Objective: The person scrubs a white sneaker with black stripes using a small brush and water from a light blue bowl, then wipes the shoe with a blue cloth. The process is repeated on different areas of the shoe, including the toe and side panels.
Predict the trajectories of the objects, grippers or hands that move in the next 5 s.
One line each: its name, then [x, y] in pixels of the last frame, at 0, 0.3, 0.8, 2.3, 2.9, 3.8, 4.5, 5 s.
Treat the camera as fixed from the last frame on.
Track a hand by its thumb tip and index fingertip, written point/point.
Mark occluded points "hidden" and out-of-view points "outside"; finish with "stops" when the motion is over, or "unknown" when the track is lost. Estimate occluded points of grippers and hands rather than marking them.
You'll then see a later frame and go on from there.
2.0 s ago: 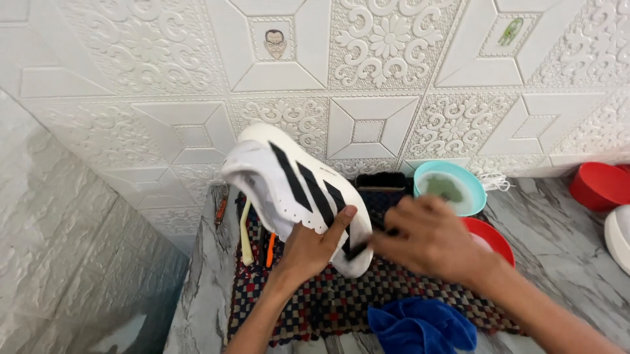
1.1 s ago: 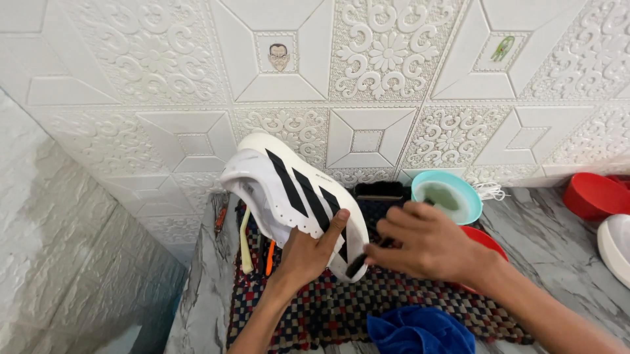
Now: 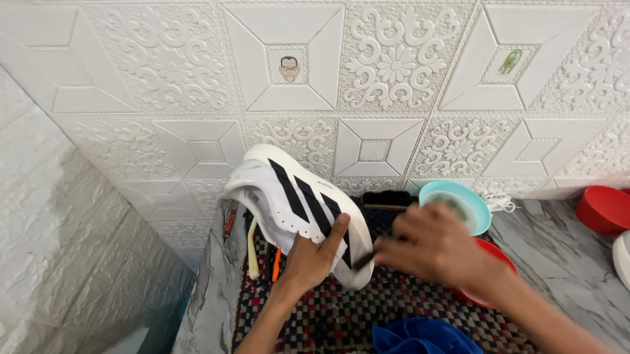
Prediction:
white sneaker with black stripes: [300, 210] [300, 212] [299, 210] [292, 207] [293, 208] [295, 209] [292, 213] [286, 208]
small black brush: [380, 249] [378, 250] [377, 243] [395, 259] [470, 206] [412, 266] [368, 261] [367, 263]
left hand: [345, 217]/[329, 242] [348, 206]/[344, 231] [344, 208]/[340, 235] [326, 210]/[330, 208] [326, 212]/[330, 217] [328, 209]/[314, 182] [320, 206]/[306, 179] [316, 203]/[312, 182]
right hand: [375, 255]/[378, 249] [369, 261]/[377, 253] [373, 250]/[381, 239] [394, 266]/[398, 247] [479, 215]/[477, 202] [435, 308]/[419, 271] [384, 288]/[369, 259] [380, 295]/[370, 263]

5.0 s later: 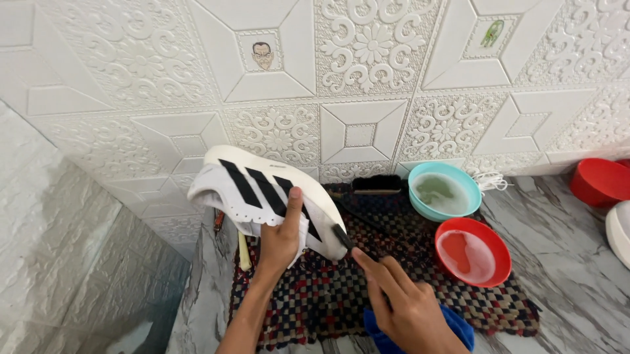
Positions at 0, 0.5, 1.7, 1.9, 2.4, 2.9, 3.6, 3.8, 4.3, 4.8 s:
white sneaker with black stripes: [270, 199] [276, 200] [269, 198] [277, 197] [283, 197] stops
small black brush: [353, 250] [361, 247] [477, 234] [419, 232] [359, 253] [363, 236] [360, 252] [360, 251] [403, 218] [457, 191]
left hand: [299, 191]/[296, 171] [309, 195]/[316, 199] [305, 196]/[313, 200] [315, 203]/[320, 199] [319, 200]/[331, 213] [325, 192]/[330, 220] [328, 200]/[335, 215] [328, 201]/[306, 223] [315, 195]/[296, 224] [319, 196]/[325, 191]
right hand: [368, 281]/[356, 249] [373, 270]/[361, 244] [499, 259]/[496, 238] [450, 255]/[431, 230] [362, 260]/[362, 259] [364, 243]/[369, 240] [358, 257]/[360, 253] [353, 261]/[355, 256] [403, 232]/[418, 212] [471, 198]/[462, 186]

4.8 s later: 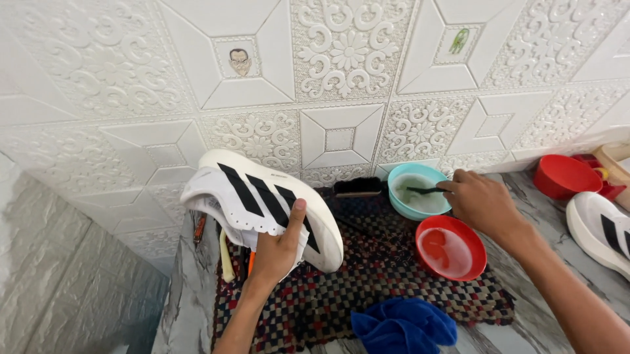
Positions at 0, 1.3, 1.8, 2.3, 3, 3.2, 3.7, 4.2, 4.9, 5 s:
white sneaker with black stripes: [265, 206] [271, 209] [278, 206] [286, 215] [248, 208] [251, 209] [254, 213] [251, 209] [227, 206] [244, 208]
small black brush: [434, 190] [366, 267] [359, 229] [352, 253] [354, 252] [342, 246] [345, 239] [339, 241] [359, 254] [352, 232]
left hand: [302, 203]/[308, 197] [310, 209]/[312, 213] [310, 210]/[320, 228] [320, 218]/[287, 238] [291, 201]/[276, 234] [290, 201]/[295, 216] [294, 205]/[302, 210] [287, 200]/[294, 212] [255, 193]/[265, 189] [272, 196]/[262, 181]
right hand: [448, 196]/[439, 185] [374, 277]/[371, 268] [368, 236]/[371, 233] [350, 236]/[373, 249] [372, 272]/[355, 246] [359, 263]/[347, 237] [358, 258]/[348, 232] [352, 257]/[343, 233] [373, 270]/[360, 247] [366, 251]/[356, 227]

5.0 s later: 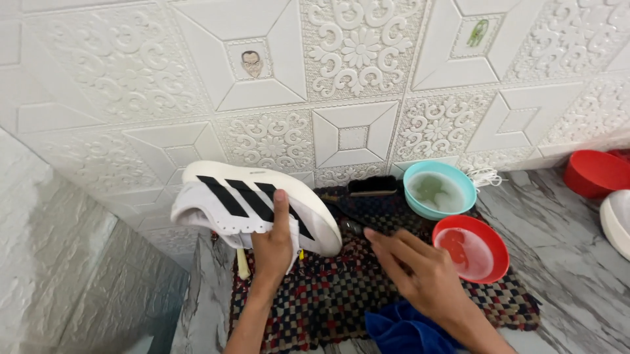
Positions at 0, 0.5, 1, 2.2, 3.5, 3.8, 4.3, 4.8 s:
white sneaker with black stripes: [255, 207] [236, 211] [257, 212] [253, 214] [280, 206] [263, 210] [219, 217] [229, 216]
small black brush: [362, 232] [412, 249] [480, 236] [360, 209] [366, 234] [372, 213] [335, 206] [335, 205]
left hand: [282, 196]/[273, 180] [259, 191]/[256, 174] [284, 198]/[272, 244] [293, 206]/[285, 185] [320, 210]/[329, 203] [292, 201]/[292, 184] [236, 199]/[228, 184] [248, 198]/[239, 181]
right hand: [377, 252]/[367, 228] [412, 262]/[409, 237] [490, 254]/[495, 237] [364, 213]/[374, 217] [365, 239]/[377, 238] [372, 218]/[380, 212] [340, 224]/[338, 219] [333, 222]/[340, 213]

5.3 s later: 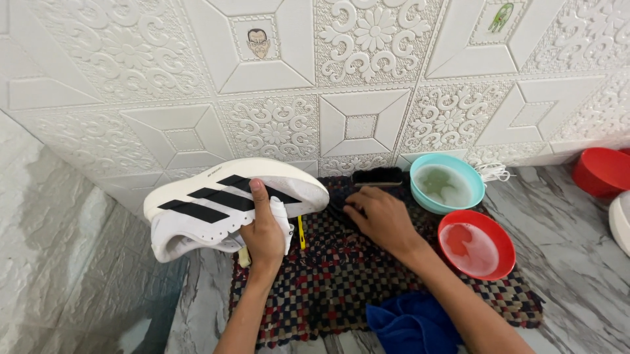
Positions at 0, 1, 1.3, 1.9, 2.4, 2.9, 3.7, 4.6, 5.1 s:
white sneaker with black stripes: [232, 204] [243, 205] [256, 203] [254, 196] [254, 195] [257, 193] [260, 195] [253, 200] [259, 203]
small black brush: [345, 206] [356, 220] stops
blue cloth: [409, 324] [407, 314] [403, 295] [388, 286] [371, 271] stops
left hand: [253, 187]/[245, 168] [267, 188]/[253, 171] [289, 192]/[299, 186] [262, 188]/[258, 164] [285, 189]/[280, 162] [299, 188]/[304, 177] [308, 190]/[318, 194] [288, 188]/[296, 195] [293, 190]/[306, 201]
right hand: [346, 208]/[349, 203] [409, 289]/[405, 284] [400, 256]/[394, 249] [348, 244]/[337, 243] [346, 220]/[330, 212] [352, 235]/[336, 222] [339, 228]/[342, 211] [343, 229]/[349, 220] [351, 230]/[350, 219]

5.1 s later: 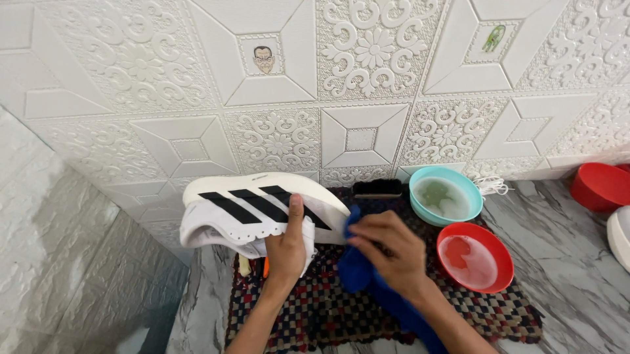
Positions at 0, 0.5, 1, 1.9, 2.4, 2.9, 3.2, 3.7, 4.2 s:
white sneaker with black stripes: [262, 211] [257, 211] [258, 207] [261, 211] [267, 202] [250, 208] [277, 211] [295, 224] [295, 211]
blue cloth: [374, 279] [385, 277] [378, 288] [394, 300] stops
left hand: [296, 200]/[308, 210] [283, 194]/[276, 179] [293, 195]/[283, 183] [283, 188]/[271, 231] [294, 199]/[284, 240] [322, 213]/[313, 194] [307, 207]/[306, 219] [329, 194]/[327, 195] [376, 220]/[352, 230]
right hand: [352, 240]/[350, 229] [375, 224]/[379, 217] [347, 242]/[348, 236] [343, 246]/[348, 216] outside outside [371, 222]/[388, 191] [358, 233]/[357, 208] [354, 245]/[364, 219]

